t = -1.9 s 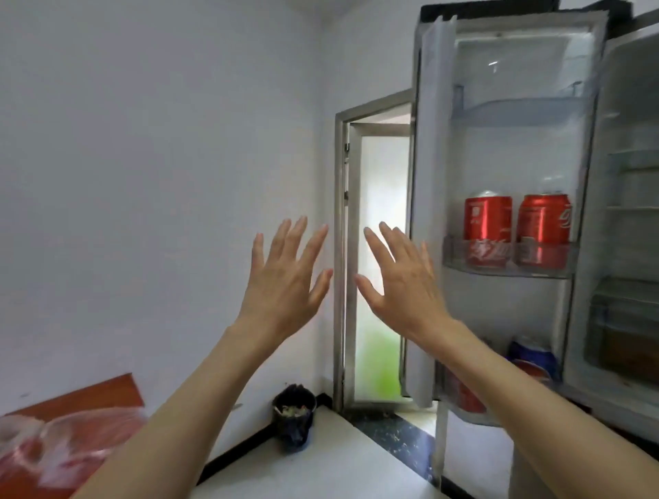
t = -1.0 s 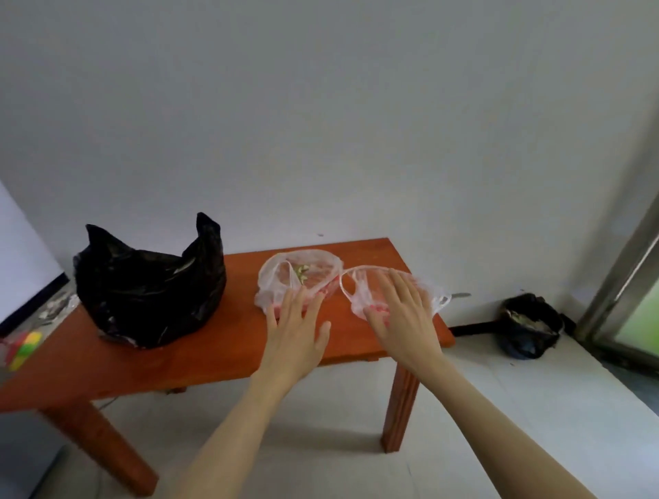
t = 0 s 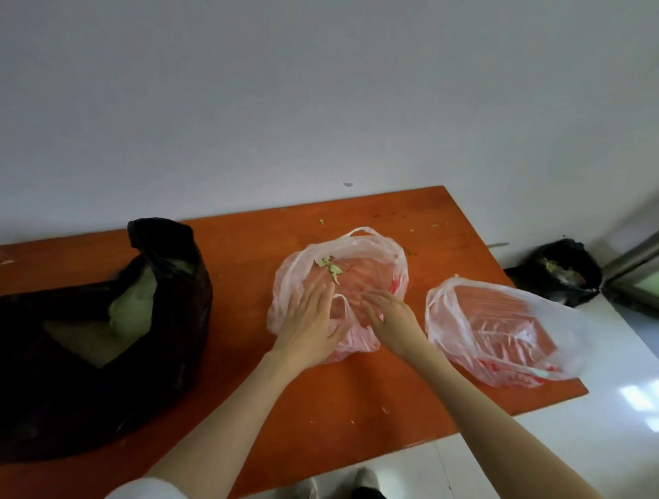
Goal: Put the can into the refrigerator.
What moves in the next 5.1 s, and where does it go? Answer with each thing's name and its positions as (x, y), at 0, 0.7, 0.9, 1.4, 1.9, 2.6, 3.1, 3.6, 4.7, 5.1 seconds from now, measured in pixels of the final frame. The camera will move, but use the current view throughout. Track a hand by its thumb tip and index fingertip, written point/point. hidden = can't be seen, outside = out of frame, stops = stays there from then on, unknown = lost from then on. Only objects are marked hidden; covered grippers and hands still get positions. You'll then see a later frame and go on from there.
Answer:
red cola can: hidden (341, 331) (344, 332) (343, 331) (345, 313) (586, 367) hidden hidden hidden hidden
left hand: (350, 316)/(332, 279) (340, 361)/(329, 330) (336, 369)/(326, 335) (329, 379)/(321, 337) (327, 344)/(320, 301) (555, 419)/(548, 343) unknown
right hand: (365, 303)/(360, 293) (347, 329)/(337, 322) (353, 344)/(345, 332) (355, 340)/(341, 312) (350, 327)/(347, 286) (597, 363)/(646, 326) unknown

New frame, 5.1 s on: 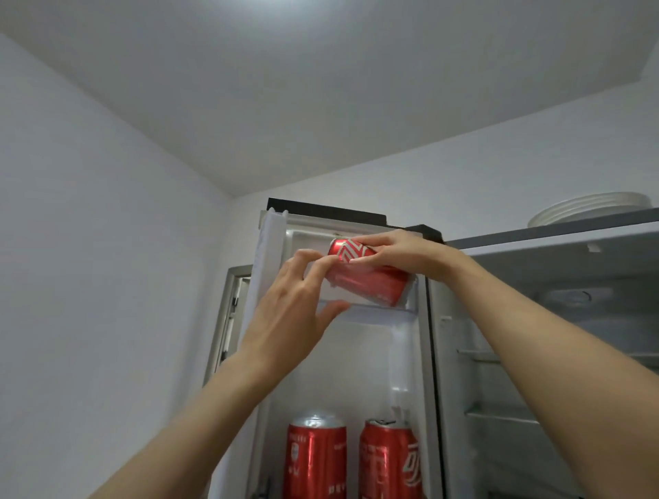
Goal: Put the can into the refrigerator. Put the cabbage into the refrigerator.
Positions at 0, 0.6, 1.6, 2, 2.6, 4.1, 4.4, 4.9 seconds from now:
red cola can: (369, 272) (358, 283) hidden hidden hidden hidden hidden hidden
right hand: (346, 265)/(335, 244) (345, 253)/(341, 262) unknown

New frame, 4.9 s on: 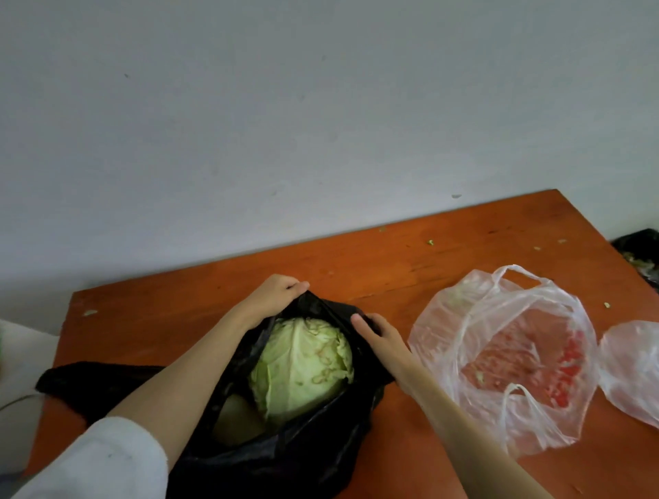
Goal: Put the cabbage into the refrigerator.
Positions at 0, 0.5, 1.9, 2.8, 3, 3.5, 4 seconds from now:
black plastic bag: (263, 417) (270, 421) (277, 431) (257, 441) (263, 431) (263, 446) (261, 440)
left hand: (308, 284)/(295, 300) (298, 283)/(295, 276) outside (192, 462)/(189, 480) (147, 459)/(164, 445) (109, 491)/(140, 475) outside/(185, 495)
right hand: (351, 315)/(349, 328) (374, 337)/(374, 340) (401, 408)/(373, 430) outside/(238, 494) outside outside (336, 466)/(370, 472)

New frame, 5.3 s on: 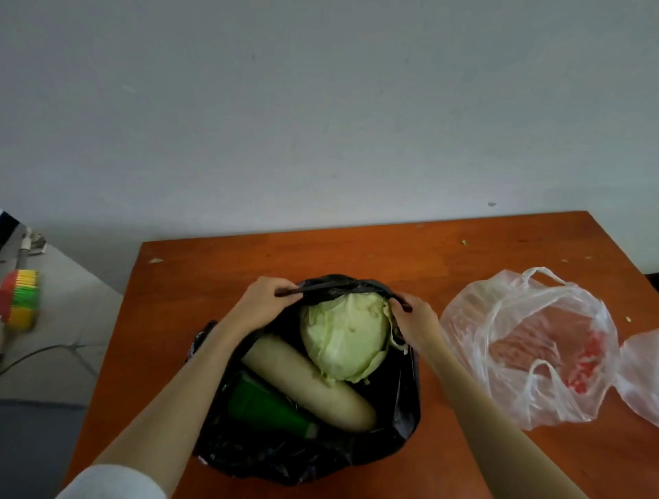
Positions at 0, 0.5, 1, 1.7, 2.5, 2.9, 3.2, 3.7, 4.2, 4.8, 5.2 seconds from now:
green cabbage: (346, 335) (346, 335) (346, 335) (338, 324) (350, 333) (367, 314) (506, 376) hidden hidden hidden hidden
black plastic bag: (307, 381) (309, 363) (309, 360) (285, 371) (285, 371) (285, 371) (285, 371) hidden hidden hidden hidden
left hand: (300, 294)/(303, 296) (314, 263)/(314, 271) (299, 247)/(296, 241) (331, 299)/(298, 286) (359, 324)/(309, 293) (394, 328)/(325, 255) (570, 450)/(472, 276) unknown
right hand: (388, 295)/(387, 301) (386, 291)/(379, 300) (394, 280)/(390, 280) (364, 308)/(360, 309) (366, 313)/(378, 313) (394, 320)/(391, 300) (567, 405)/(550, 349) unknown

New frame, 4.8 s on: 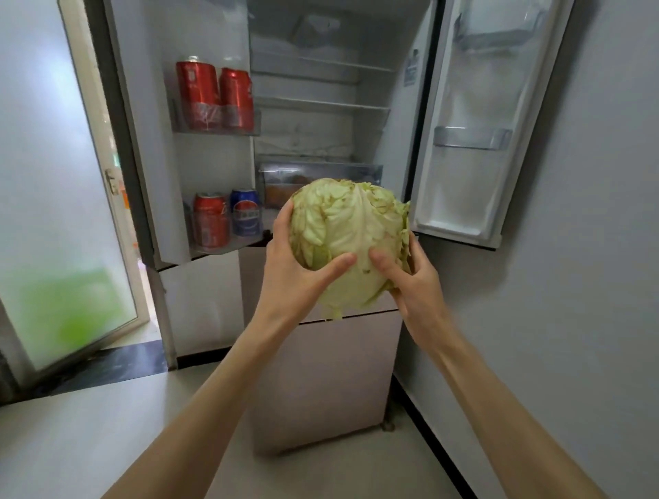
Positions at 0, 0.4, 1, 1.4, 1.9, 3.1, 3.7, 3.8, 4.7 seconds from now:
green cabbage: (349, 244) (375, 191) (358, 154) (353, 141) (357, 141) (356, 142) (356, 142) (356, 142) hidden
left hand: (358, 257)/(299, 195) (383, 194)/(348, 158) (362, 149)/(338, 133) (354, 134)/(337, 129) (357, 128)/(347, 136) (348, 143)/(341, 124) (336, 184)/(322, 165) (326, 196)/(308, 178) unknown
right hand: (367, 251)/(382, 222) (385, 192)/(398, 181) (367, 144)/(372, 145) (357, 131)/(365, 133) (358, 133)/(370, 131) (360, 144)/(368, 129) (345, 184)/(348, 163) (334, 198)/(334, 174) outside

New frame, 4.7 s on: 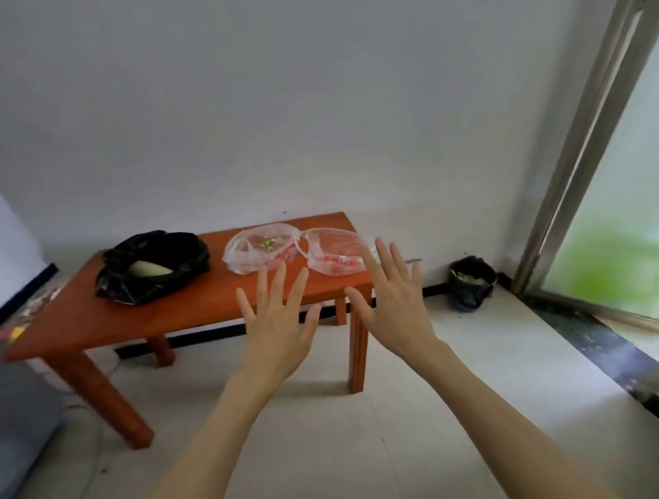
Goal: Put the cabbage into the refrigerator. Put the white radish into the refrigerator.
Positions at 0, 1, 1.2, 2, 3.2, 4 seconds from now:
white radish: (150, 270) (150, 270) (150, 270) (153, 269) (159, 228) (186, 226)
left hand: (318, 304)/(303, 261) (159, 271)/(145, 256) (148, 264)/(139, 251) (156, 275)/(169, 265) (155, 217)/(158, 210) (181, 209)/(197, 214)
right hand: (345, 285)/(362, 239) (173, 249)/(178, 229) (158, 250)/(164, 233) (166, 270)/(170, 267) (153, 244)/(167, 240) (176, 237)/(200, 236)

